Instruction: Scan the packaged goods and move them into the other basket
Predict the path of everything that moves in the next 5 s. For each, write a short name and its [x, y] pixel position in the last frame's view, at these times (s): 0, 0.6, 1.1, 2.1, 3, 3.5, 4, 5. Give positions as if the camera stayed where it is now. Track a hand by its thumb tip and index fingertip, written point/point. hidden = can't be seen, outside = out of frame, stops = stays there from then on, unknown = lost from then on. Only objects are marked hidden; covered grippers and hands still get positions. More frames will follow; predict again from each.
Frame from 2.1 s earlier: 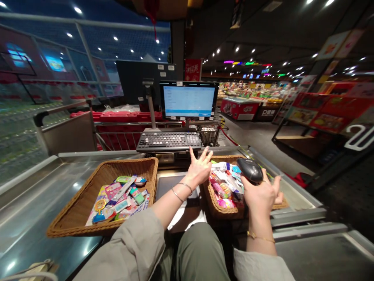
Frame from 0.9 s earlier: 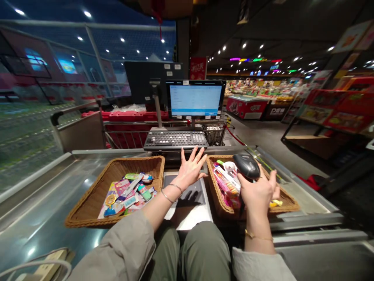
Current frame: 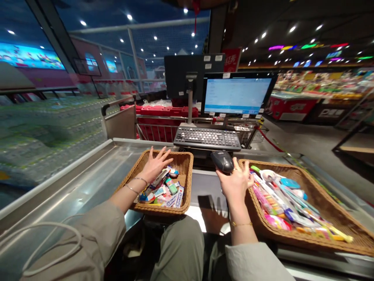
black handheld barcode scanner: [223, 162] [220, 167] [219, 167] [217, 168] stops
white candy stick pack with purple end: hidden [161, 182] [170, 184] [176, 167] [195, 156] [199, 156] [201, 156] [203, 155]
left hand: [161, 164]/[173, 160] [164, 173]/[171, 178] [165, 175]/[166, 179] [166, 168]/[168, 168] [186, 161]/[188, 158] [191, 161]/[192, 158] [192, 161]/[194, 158] [195, 160]/[196, 158]
right hand: [220, 167]/[228, 161] [217, 171]/[225, 166] [216, 172]/[223, 167] [215, 174]/[219, 172] [214, 175]/[217, 174] stops

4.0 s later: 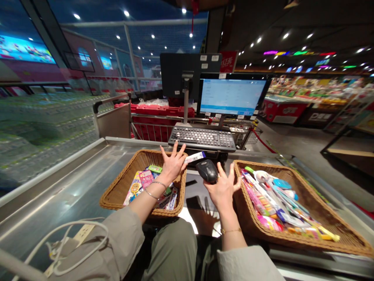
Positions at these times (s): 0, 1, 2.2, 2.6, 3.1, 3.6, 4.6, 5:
black handheld barcode scanner: [207, 170] [209, 170] [262, 176] [295, 184] [346, 206] [357, 216] [230, 163] [217, 165]
white candy stick pack with purple end: [195, 157] [197, 156] [234, 159] [253, 167] [278, 184] [289, 203] hidden hidden
left hand: [186, 162]/[188, 159] [189, 161]/[191, 158] [223, 162]/[223, 159] [241, 168]/[241, 165] [263, 181]/[263, 179] [279, 186]/[285, 180] [184, 166]/[189, 154] [158, 171]/[166, 165]
right hand: [207, 178]/[209, 176] [209, 178]/[211, 176] [254, 180]/[276, 175] [284, 187]/[314, 186] [328, 206]/[359, 209] [337, 213]/[373, 219] [227, 168]/[232, 167] [214, 171]/[219, 169]

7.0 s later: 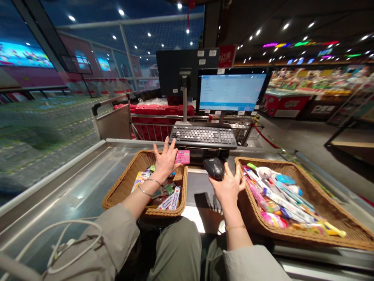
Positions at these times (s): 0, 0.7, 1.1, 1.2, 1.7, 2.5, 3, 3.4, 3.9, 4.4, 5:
black handheld barcode scanner: [214, 168] [209, 168] [208, 169] [208, 169] [208, 169] [225, 167] [260, 167] [293, 172] [336, 184] [337, 189] [246, 157]
flat pink packet: [182, 157] [194, 159] [195, 159] [195, 159] [195, 159] [204, 158] [229, 160] [253, 165] [276, 178] [288, 183] [290, 191]
left hand: [180, 161]/[179, 152] [191, 164]/[191, 153] [192, 164]/[192, 154] [192, 164]/[192, 153] [192, 164]/[192, 153] [200, 165]/[200, 152] [226, 167]/[224, 151] [248, 173]/[247, 156] [267, 180]/[272, 165] [278, 181]/[283, 166] [204, 170]/[205, 153]
right hand: [211, 173]/[215, 173] [207, 174]/[210, 173] [206, 174]/[210, 172] [206, 174]/[211, 172] [206, 175]/[209, 170] [222, 174]/[227, 173] [254, 170]/[269, 168] [282, 173]/[312, 173] [321, 187]/[352, 188] [322, 189]/[358, 192] [241, 162]/[248, 161]

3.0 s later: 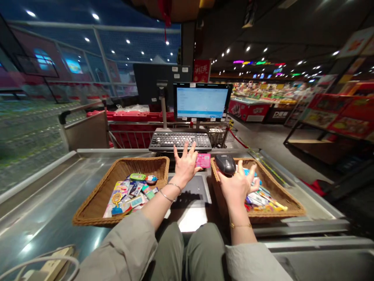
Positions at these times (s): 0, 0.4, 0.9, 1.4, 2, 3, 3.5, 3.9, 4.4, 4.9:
black handheld barcode scanner: [226, 165] [248, 166] [275, 172] [276, 175] [215, 157] [181, 170] [184, 171] stops
flat pink packet: [203, 161] [221, 164] [239, 173] [248, 176] [251, 182] stops
left hand: [201, 167]/[199, 154] [219, 171]/[217, 157] [234, 175]/[236, 162] [241, 175]/[244, 162] [183, 172]/[183, 157] [142, 195]/[150, 181] [154, 198]/[161, 200] [149, 189]/[147, 193] [140, 190]/[141, 185] [147, 196]/[148, 191]
right hand: [221, 167]/[232, 165] [241, 167]/[261, 165] [267, 175]/[285, 173] [267, 177]/[288, 176] [211, 162]/[217, 161] [179, 176]/[183, 175] [182, 177]/[186, 176] stops

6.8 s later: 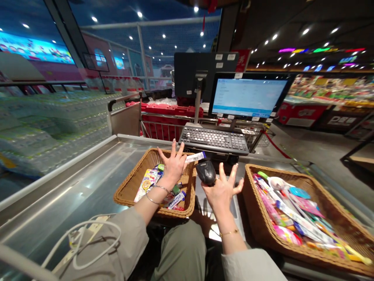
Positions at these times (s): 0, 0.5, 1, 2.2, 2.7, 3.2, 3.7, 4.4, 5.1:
black handheld barcode scanner: [206, 172] [205, 172] [204, 172] [215, 173] [257, 178] [311, 184] outside [303, 184] [210, 166]
white candy stick pack with purple end: [195, 157] [196, 158] [196, 158] [202, 157] [230, 158] [264, 165] [294, 190] hidden hidden
left hand: [188, 161]/[188, 159] [189, 162]/[189, 159] [189, 162]/[189, 159] [194, 161]/[194, 158] [222, 163]/[220, 159] [253, 167]/[250, 165] [283, 184]/[282, 184] [239, 178]/[245, 163] [168, 172]/[172, 162]
right hand: [205, 178]/[209, 177] [205, 179]/[208, 177] [205, 180]/[208, 176] [215, 179]/[222, 171] [252, 183]/[265, 179] [300, 187]/[315, 192] [360, 214]/outside [295, 186]/[339, 186] [207, 171]/[213, 168]

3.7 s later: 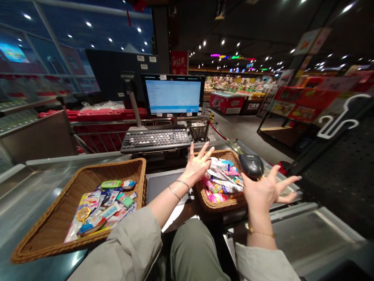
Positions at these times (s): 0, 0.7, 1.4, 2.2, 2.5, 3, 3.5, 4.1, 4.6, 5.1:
black handheld barcode scanner: [251, 165] [215, 160] [151, 168] [148, 175] [149, 176] [149, 175] [150, 176] [150, 176] [151, 176] [155, 175]
white and yellow candy pack: hidden hidden hidden hidden hidden [116, 201] [116, 201] [115, 201] [112, 186] [120, 166]
left hand: [210, 164]/[210, 164] [181, 171]/[182, 156] [111, 190]/[114, 177] [120, 214]/[119, 202] [121, 190]/[113, 186] [108, 192]/[104, 188] [101, 207]/[114, 192] [102, 205]/[109, 198] [98, 187]/[101, 184] [111, 175]/[108, 166]
right hand: [243, 168]/[262, 166] [210, 163]/[232, 155] [149, 175]/[156, 169] [146, 181]/[153, 179] [147, 181]/[153, 179] [148, 181]/[153, 179] [149, 182]/[155, 177] [151, 182]/[155, 180] [151, 182]/[156, 181] [155, 181]/[160, 179]

